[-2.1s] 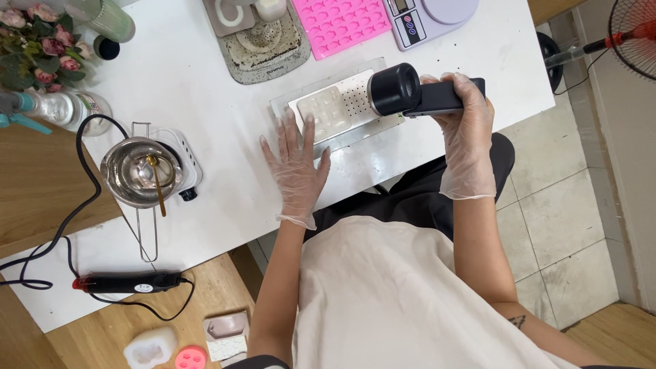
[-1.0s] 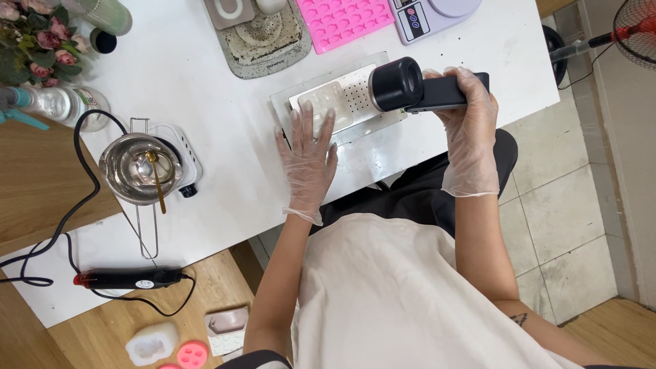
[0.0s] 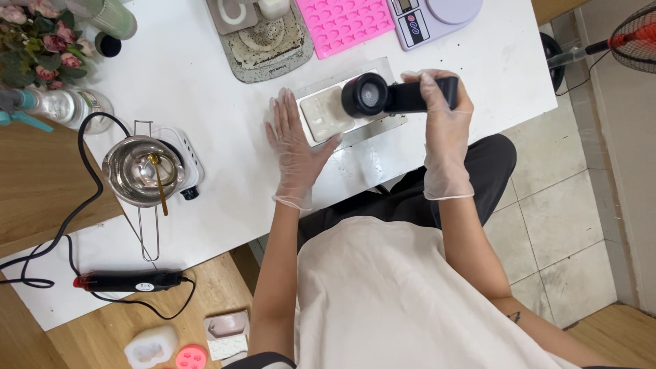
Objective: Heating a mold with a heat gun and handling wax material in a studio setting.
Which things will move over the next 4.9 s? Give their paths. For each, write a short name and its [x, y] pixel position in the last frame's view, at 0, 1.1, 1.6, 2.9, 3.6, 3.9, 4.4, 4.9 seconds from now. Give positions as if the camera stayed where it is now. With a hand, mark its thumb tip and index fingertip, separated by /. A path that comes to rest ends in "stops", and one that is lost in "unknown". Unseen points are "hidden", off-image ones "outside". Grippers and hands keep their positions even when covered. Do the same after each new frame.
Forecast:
black handheld fan: [396, 97] [364, 89] [365, 109] [372, 132] [353, 155] [380, 124] [364, 123] [353, 130]
left hand: [344, 138]/[290, 92] [351, 137]/[289, 78] [363, 130]/[322, 70] [348, 129]/[369, 101] [332, 144]/[293, 76] [339, 134]/[312, 82] [344, 136]/[304, 81] [340, 131]/[307, 89]
right hand: [421, 73]/[421, 72] [376, 71]/[377, 70] [373, 88]/[377, 87] [386, 121]/[389, 109] [357, 163]/[345, 162] [373, 127]/[363, 132] [367, 119]/[348, 131] [350, 124]/[342, 134]

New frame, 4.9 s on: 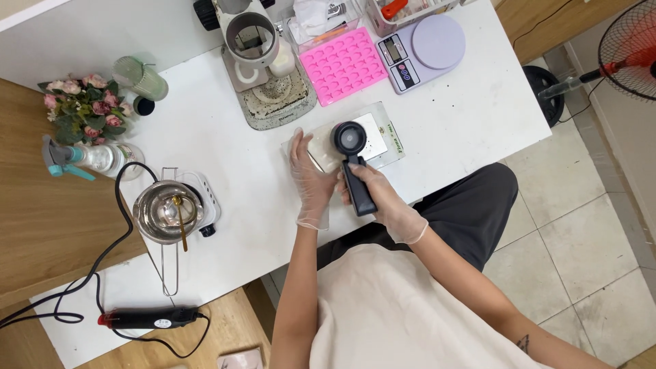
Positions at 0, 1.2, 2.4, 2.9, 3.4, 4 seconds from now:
black handheld fan: [355, 167] [350, 190] [339, 192] [345, 193] [365, 183] [363, 183]
right hand: [351, 162]/[346, 171] [339, 161]/[335, 188] [326, 172]/[327, 185] [336, 175]/[336, 183] [365, 156]/[355, 177] [361, 156]/[354, 167]

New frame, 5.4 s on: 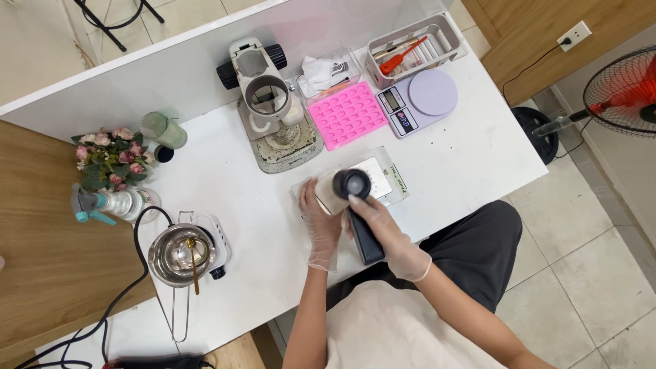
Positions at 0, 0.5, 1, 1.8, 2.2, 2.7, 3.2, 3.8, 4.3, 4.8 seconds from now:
black handheld fan: [359, 214] [370, 189] [376, 183] [356, 207] [358, 212] [349, 213] [339, 230] [337, 212] [348, 196] [359, 193]
left hand: [351, 207]/[325, 186] [355, 205]/[317, 177] [349, 202]/[313, 176] [338, 202]/[311, 176] [344, 208]/[313, 177] [343, 205]/[311, 176] [342, 202]/[309, 177] [334, 203]/[310, 180] [337, 206]/[308, 177] [345, 205]/[310, 177]
right hand: [341, 207]/[343, 204] [347, 190]/[354, 186] [367, 175]/[364, 169] [348, 209]/[344, 200] [349, 209]/[346, 206] [336, 224]/[335, 211] [334, 231]/[327, 227] [326, 218]/[328, 219] [339, 199]/[338, 204] [355, 188]/[351, 195]

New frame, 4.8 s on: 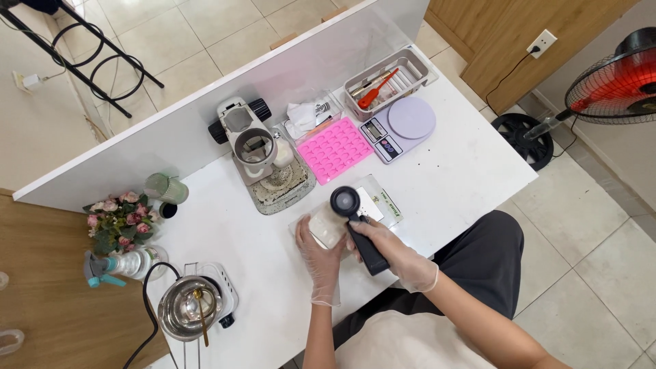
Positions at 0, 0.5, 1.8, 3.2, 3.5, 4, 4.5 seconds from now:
black handheld fan: [357, 228] [356, 269] [349, 269] [345, 253] stops
right hand: [351, 224]/[350, 231] [351, 265]/[349, 273] [341, 274]/[344, 276] [339, 257]/[335, 248] stops

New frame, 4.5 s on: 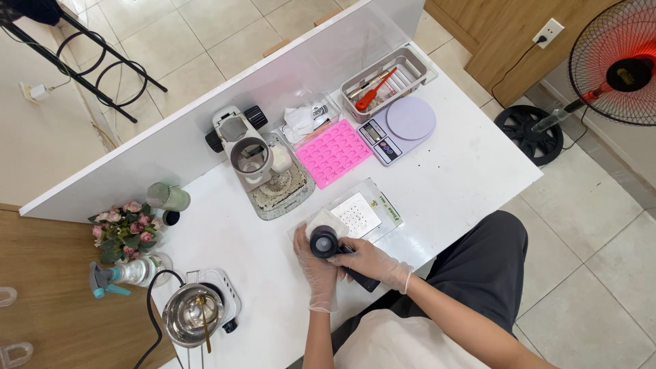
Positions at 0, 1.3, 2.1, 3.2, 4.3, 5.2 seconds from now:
left hand: [340, 249]/[307, 225] [342, 246]/[307, 225] [338, 246]/[307, 223] [338, 248]/[304, 227] [339, 235]/[308, 218] [338, 243]/[308, 224]

